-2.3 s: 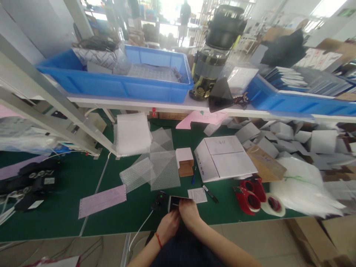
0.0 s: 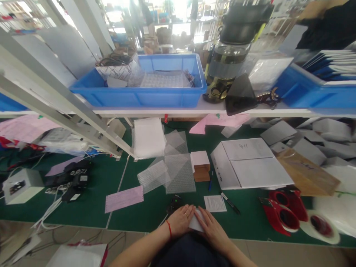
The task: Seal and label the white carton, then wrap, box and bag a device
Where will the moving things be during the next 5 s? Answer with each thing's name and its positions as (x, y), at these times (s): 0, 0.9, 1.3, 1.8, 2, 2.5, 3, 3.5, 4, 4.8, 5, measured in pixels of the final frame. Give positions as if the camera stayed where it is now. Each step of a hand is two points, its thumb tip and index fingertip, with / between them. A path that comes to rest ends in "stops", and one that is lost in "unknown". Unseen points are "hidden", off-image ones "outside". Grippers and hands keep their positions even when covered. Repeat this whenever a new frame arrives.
small white cardboard box: (195, 221) (195, 220) (195, 218) (186, 220) stops
black ball-head device: (175, 204) (175, 204) (176, 200) (177, 198) (180, 200) (187, 232) (189, 242) (185, 230) (182, 219) (190, 229) (197, 230)
left hand: (196, 231)/(196, 209) (194, 229)/(196, 209) (180, 204)/(175, 199) (181, 195)/(176, 187) (180, 217)/(171, 187) (182, 259)/(174, 231) outside/(176, 245) (178, 260)/(168, 226) (167, 225)/(167, 209) (176, 234)/(178, 204) (175, 231)/(180, 202)
right hand: (202, 229)/(195, 213) (201, 227)/(194, 211) (206, 219)/(203, 208) (175, 217)/(177, 197) (175, 225)/(172, 204) (177, 250)/(172, 214) (181, 256)/(173, 222) outside/(166, 236) (171, 253)/(169, 234) (195, 250)/(181, 258) (207, 243)/(183, 263)

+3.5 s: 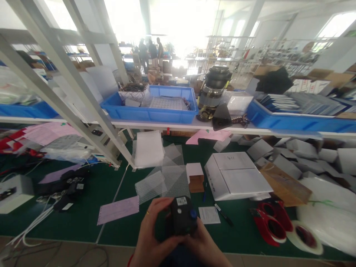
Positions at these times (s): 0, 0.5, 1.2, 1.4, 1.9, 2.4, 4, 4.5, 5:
black ball-head device: (182, 215) (180, 210) (186, 213) (191, 214) (192, 215) (179, 211) (177, 208) (182, 205) (188, 213)
left hand: (178, 230)/(171, 203) (169, 207)/(169, 199) (177, 209)/(178, 192) (176, 208)/(179, 192) (169, 204)/(176, 193) (157, 201)/(171, 193) (180, 202)/(174, 198) (175, 198)/(178, 199) (187, 204)/(185, 206)
right hand: (177, 232)/(169, 215) (173, 226)/(170, 220) (190, 217)/(180, 231) (199, 218)/(182, 232) (200, 216)/(187, 232) (177, 224)/(172, 221) (186, 223)/(188, 232) (190, 218)/(188, 228) (194, 224)/(194, 215)

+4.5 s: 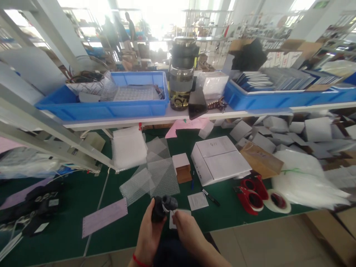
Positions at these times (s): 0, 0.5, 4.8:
black ball-head device: (164, 207) (173, 212) (170, 232)
bubble wrap bag: (164, 178) (164, 178) (169, 239)
left hand: (156, 201)/(159, 201) (171, 202)/(170, 204) unknown
right hand: (173, 217)/(172, 227) (180, 221)/(179, 211) (179, 241)/(186, 244)

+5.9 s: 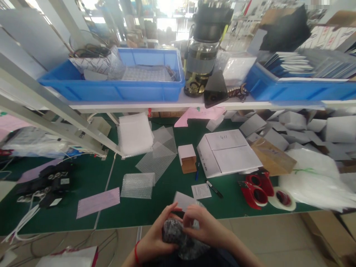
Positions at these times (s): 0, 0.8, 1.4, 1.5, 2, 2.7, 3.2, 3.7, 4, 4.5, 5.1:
small white cardboard box: (187, 159) (187, 159) (187, 159) (187, 159) (187, 159) (187, 159) (187, 159) (187, 159) (186, 166) (187, 181) (189, 204)
black ball-head device: (173, 231) (170, 231) (175, 209) (180, 207) (197, 182) (199, 174) (207, 172) (212, 188) (214, 191) (184, 211) (185, 213)
bubble wrap bag: (174, 234) (169, 231) (174, 206) (179, 204) (199, 180) (199, 173) (205, 173) (210, 188) (212, 192) (183, 212) (184, 213)
left hand: (177, 249)/(178, 204) (174, 221)/(179, 219) (171, 200)/(175, 195) (172, 197)/(177, 195) (193, 179)/(194, 180) (193, 165)/(196, 165) (194, 159)/(195, 161) (197, 155)/(197, 155) (175, 160)/(179, 163) unknown
right hand: (185, 230)/(187, 231) (178, 216)/(186, 227) (185, 208)/(180, 192) (191, 198)/(183, 188) (203, 182)/(198, 177) (207, 171)/(203, 164) (207, 171)/(203, 169) (214, 192)/(208, 185) (217, 193)/(215, 188) (195, 217)/(190, 207) (190, 217)/(185, 202)

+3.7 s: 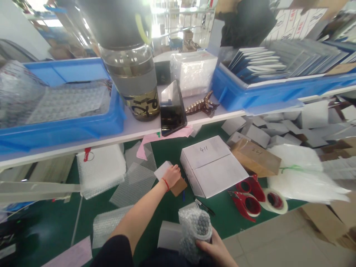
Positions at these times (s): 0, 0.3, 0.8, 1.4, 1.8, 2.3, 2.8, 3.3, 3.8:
small white cardboard box: (171, 179) (168, 193) (170, 215) (174, 251) (176, 263) outside (155, 255) (145, 218) (133, 229)
printed paper slip: (188, 223) (188, 223) (188, 223) (188, 223) (188, 223) (188, 223) (187, 222) (179, 220) (143, 248)
black ball-head device: (196, 229) (200, 230) outside outside outside (162, 256) (153, 234) (146, 218) hidden
bubble wrap bag: (195, 231) (198, 233) outside outside outside (162, 256) (153, 234) (146, 218) hidden
left hand: (180, 176)/(179, 176) (151, 196)/(155, 198) unknown
right hand: (198, 241)/(193, 222) (203, 237)/(202, 222) outside outside/(167, 258) outside outside (194, 217)/(187, 209) (183, 215)/(181, 215) (147, 240)/(148, 240)

